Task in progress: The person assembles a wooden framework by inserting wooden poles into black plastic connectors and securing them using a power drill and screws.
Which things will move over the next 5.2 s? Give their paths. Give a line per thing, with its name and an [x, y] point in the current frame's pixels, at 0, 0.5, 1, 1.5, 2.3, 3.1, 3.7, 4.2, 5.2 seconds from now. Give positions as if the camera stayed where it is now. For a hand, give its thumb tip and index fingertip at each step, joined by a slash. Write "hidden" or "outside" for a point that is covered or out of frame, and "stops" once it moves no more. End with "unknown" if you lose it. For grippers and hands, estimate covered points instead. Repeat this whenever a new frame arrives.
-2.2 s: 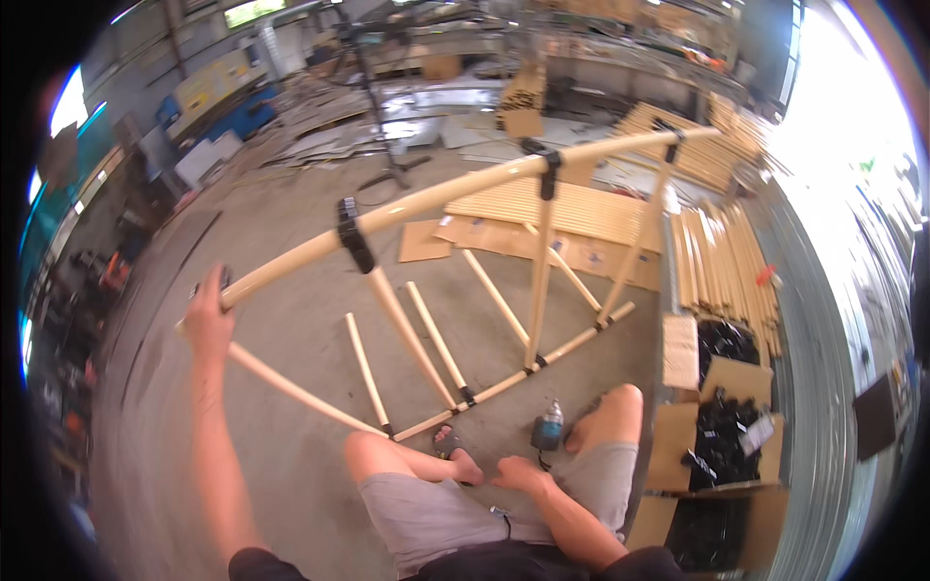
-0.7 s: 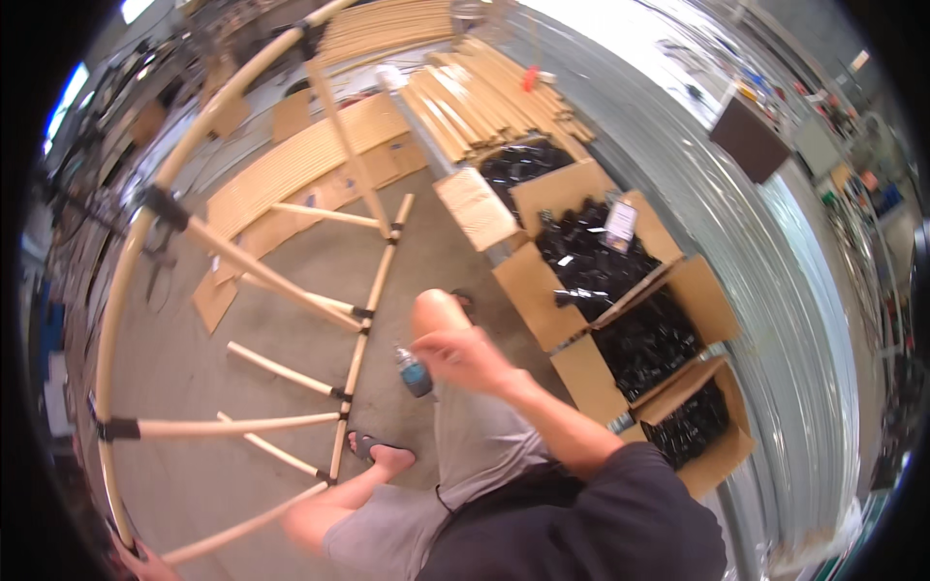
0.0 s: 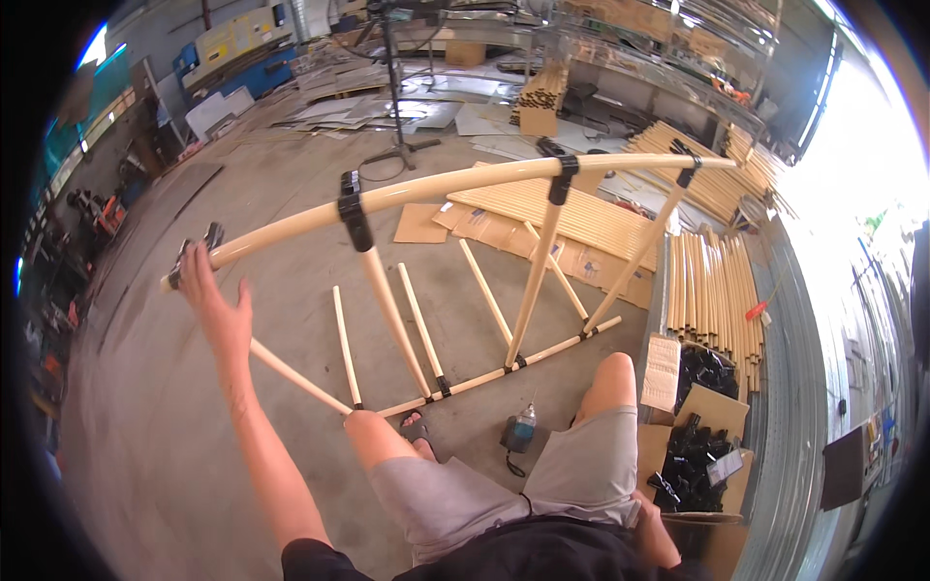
beige pole: hidden hidden hidden [674, 281] [680, 279] [656, 380] [655, 398] [691, 408] [678, 407]
beige pole: hidden hidden hidden [666, 280] [673, 276] [647, 386] [649, 406] [691, 416] [675, 417]
left hand: [233, 277]/[199, 241] [355, 379]/[334, 347] [303, 424]/[279, 425] [369, 360]/[345, 362] [376, 371]/[356, 374] [369, 495]/[365, 489] unknown
right hand: [616, 505]/[616, 499] [652, 413]/[651, 416] [672, 333]/[679, 338] [654, 335]/[669, 333] [660, 319]/[659, 323] [682, 450]/[679, 452] [710, 436]/[713, 428] [724, 432]/[725, 427] [685, 334]/[703, 334]

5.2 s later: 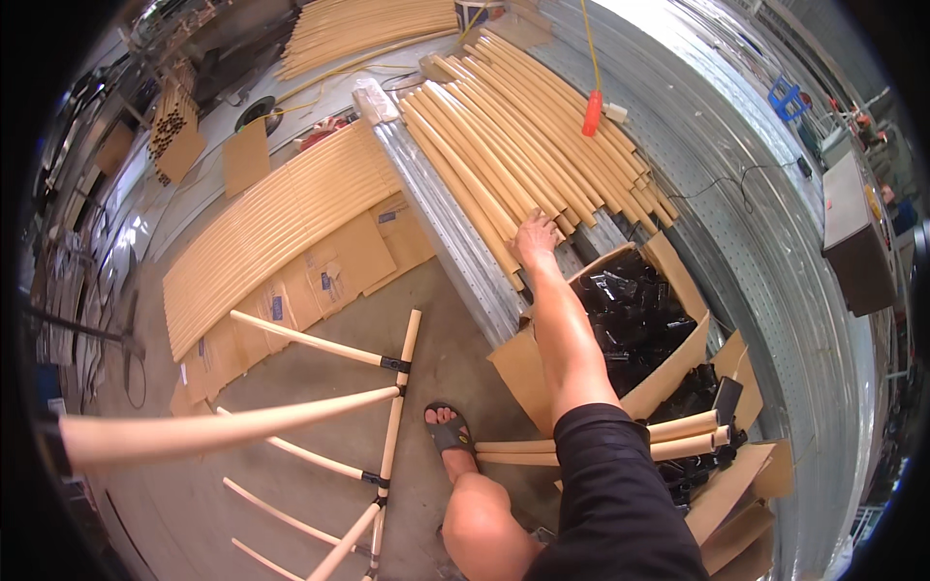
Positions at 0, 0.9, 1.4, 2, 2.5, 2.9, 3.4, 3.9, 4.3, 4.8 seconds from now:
beige pole: hidden [485, 226] [609, 497] [621, 459] [630, 461] [666, 521] hidden hidden hidden hidden
beige pole: hidden [475, 210] [594, 454] [622, 424] [613, 413] stops
right hand: [517, 232]/[542, 210] [533, 290]/[536, 293] [714, 524]/[716, 507] [717, 446]/[719, 431] [701, 439]/[701, 417] [790, 494]/[790, 469] unknown

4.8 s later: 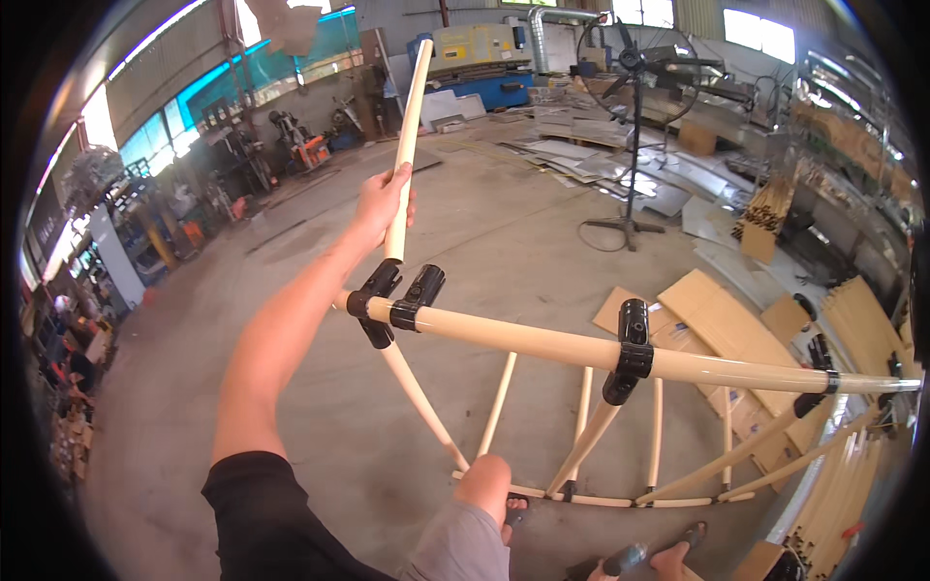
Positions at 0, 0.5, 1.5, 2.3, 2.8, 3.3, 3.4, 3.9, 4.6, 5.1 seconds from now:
teal and black cordless drill: [618, 562] outside [310, 198] [315, 193] [295, 195] [305, 172] [305, 170] [299, 174] [308, 171] [318, 169]
beige pole: [408, 145] [446, 159] [463, 187] [473, 258] [466, 256] [458, 253] [461, 252] [459, 256] [464, 264] [464, 264]
left hand: [410, 164]/[411, 182] [434, 174]/[437, 193] [445, 210]/[444, 219] [441, 251]/[446, 258] [446, 222]/[449, 246] [426, 218]/[434, 249] [428, 218]/[434, 250] [416, 220]/[424, 246] [417, 235]/[426, 256] [420, 242]/[427, 258]
right hand: [615, 548]/[620, 549] outside/[690, 576] [415, 246]/[432, 217] [407, 233]/[421, 216] [400, 236]/[414, 217] [386, 216]/[407, 200] [388, 218]/[412, 202] [393, 213]/[414, 194] [404, 214]/[420, 194] [412, 218]/[423, 202]

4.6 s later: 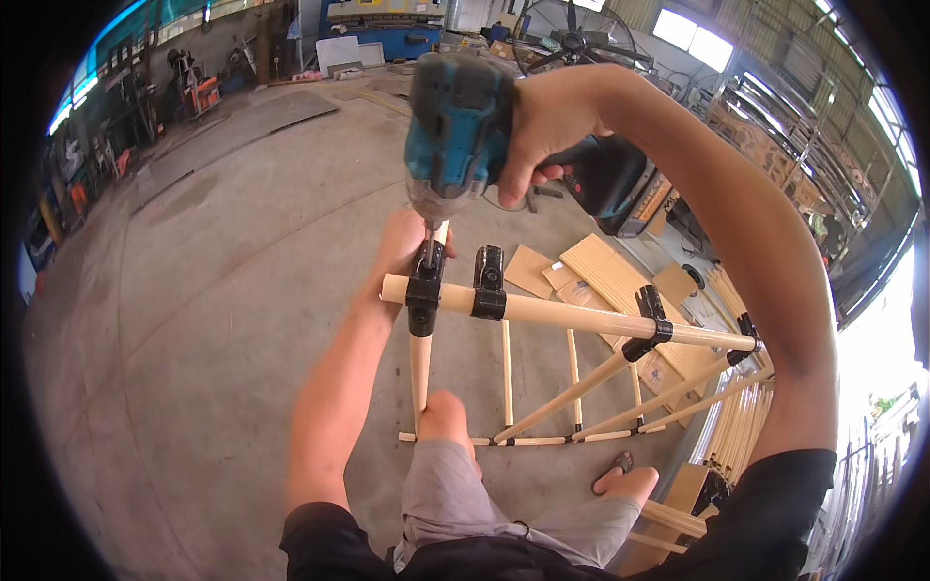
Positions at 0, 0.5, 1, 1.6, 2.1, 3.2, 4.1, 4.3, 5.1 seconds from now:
teal and black cordless drill: [501, 145] [503, 146] [471, 133] [458, 62] [775, 476] outside [729, 517] [754, 476] [536, 440]
beige pole: [440, 229] [439, 229] [441, 202] [422, 177] [444, 163] stops
beige pole: [657, 543] [657, 543] [657, 543] [657, 543] [657, 543] [636, 555] [694, 326] [680, 150] [493, 118]
left hand: [441, 205]/[446, 226] [437, 211]/[444, 228] [448, 201]/[450, 224] [410, 221]/[409, 238] [626, 454]/[626, 421] [660, 544]/[640, 555] [802, 352]/[791, 351] [692, 127]/[681, 130] [498, 145]/[474, 139]
right hand: [510, 199]/[524, 182] [512, 203]/[517, 187] [501, 186]/[503, 166] [464, 136]/[485, 106] [759, 472]/[762, 472] [661, 572]/[664, 569] [722, 512]/[735, 498] [733, 476]/[748, 455] [529, 444]/[516, 431]

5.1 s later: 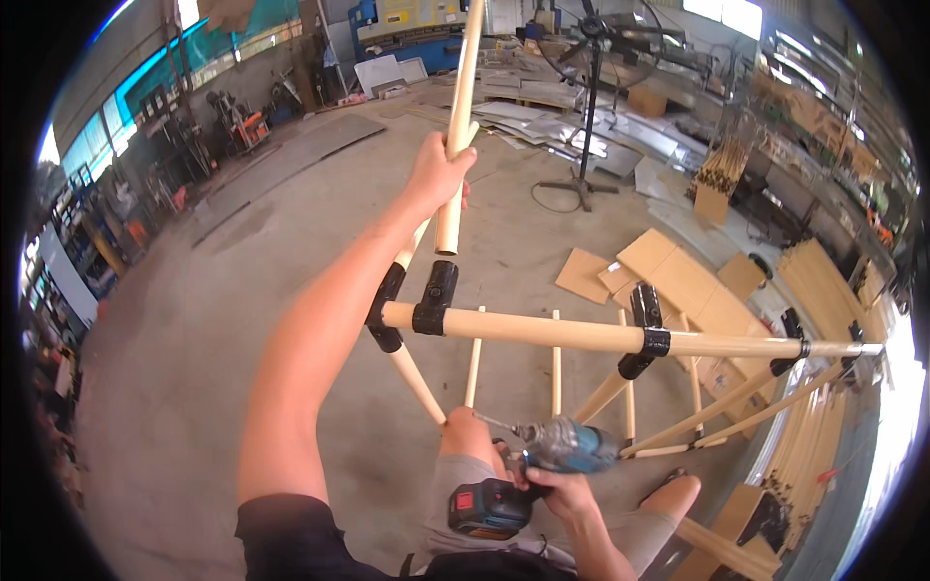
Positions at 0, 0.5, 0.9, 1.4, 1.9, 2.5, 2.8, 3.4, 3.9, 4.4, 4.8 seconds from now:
teal and black cordless drill: [541, 468] [483, 457] [440, 429] [421, 447] [414, 456] [403, 417] [411, 408] [410, 411] [407, 415] [419, 414] [417, 425]
beige pole: [461, 123] [461, 160] [480, 187] [501, 215] [499, 229] [504, 217] [506, 212] [548, 194] [524, 200] [496, 206] [500, 199]
left hand: [477, 149]/[458, 148] [455, 180]/[434, 175] [464, 204]/[442, 201] [465, 230]/[433, 236] [457, 239]/[429, 247] [416, 233]/[398, 229] [432, 199]/[417, 230] [423, 200]/[409, 242] [414, 222]/[406, 231] [436, 223]/[418, 244] [452, 236]/[435, 243]
right hand: [528, 473]/[522, 456] [475, 443]/[464, 438] [446, 394]/[427, 393] [427, 394]/[407, 395] [419, 393]/[401, 396] [400, 389]/[382, 388] [410, 379]/[393, 380] [407, 383]/[389, 384] [404, 384]/[386, 386] [416, 382]/[397, 384] [425, 385]/[411, 392]

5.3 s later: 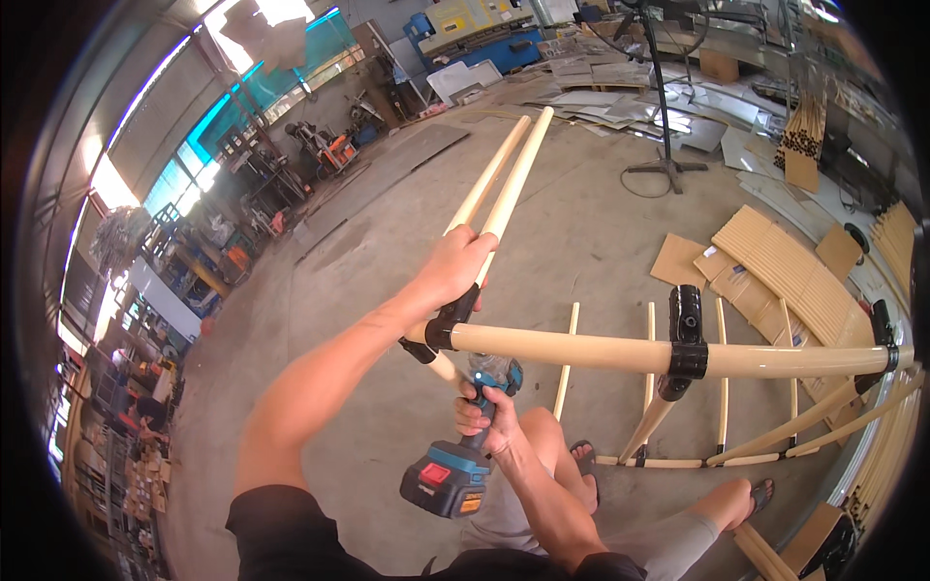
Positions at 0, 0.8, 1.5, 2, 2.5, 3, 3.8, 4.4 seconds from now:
teal and black cordless drill: [472, 428] [477, 430] [470, 426] [584, 499] hidden hidden hidden outside
beige pole: [510, 196] [510, 185] [522, 171] [503, 179] stops
beige pole: [770, 549] [770, 549] [770, 549] [770, 549] [770, 549] [770, 549] [809, 575] [678, 49]
left hand: [493, 240]/[484, 257] [494, 238]/[486, 259] [495, 238]/[484, 245] [451, 217]/[438, 219] [843, 393]/[840, 350] [783, 579]/[780, 572] unknown
right hand: [488, 388]/[475, 398] [492, 388]/[480, 397] [487, 385]/[471, 385] [567, 487]/[556, 485] unknown

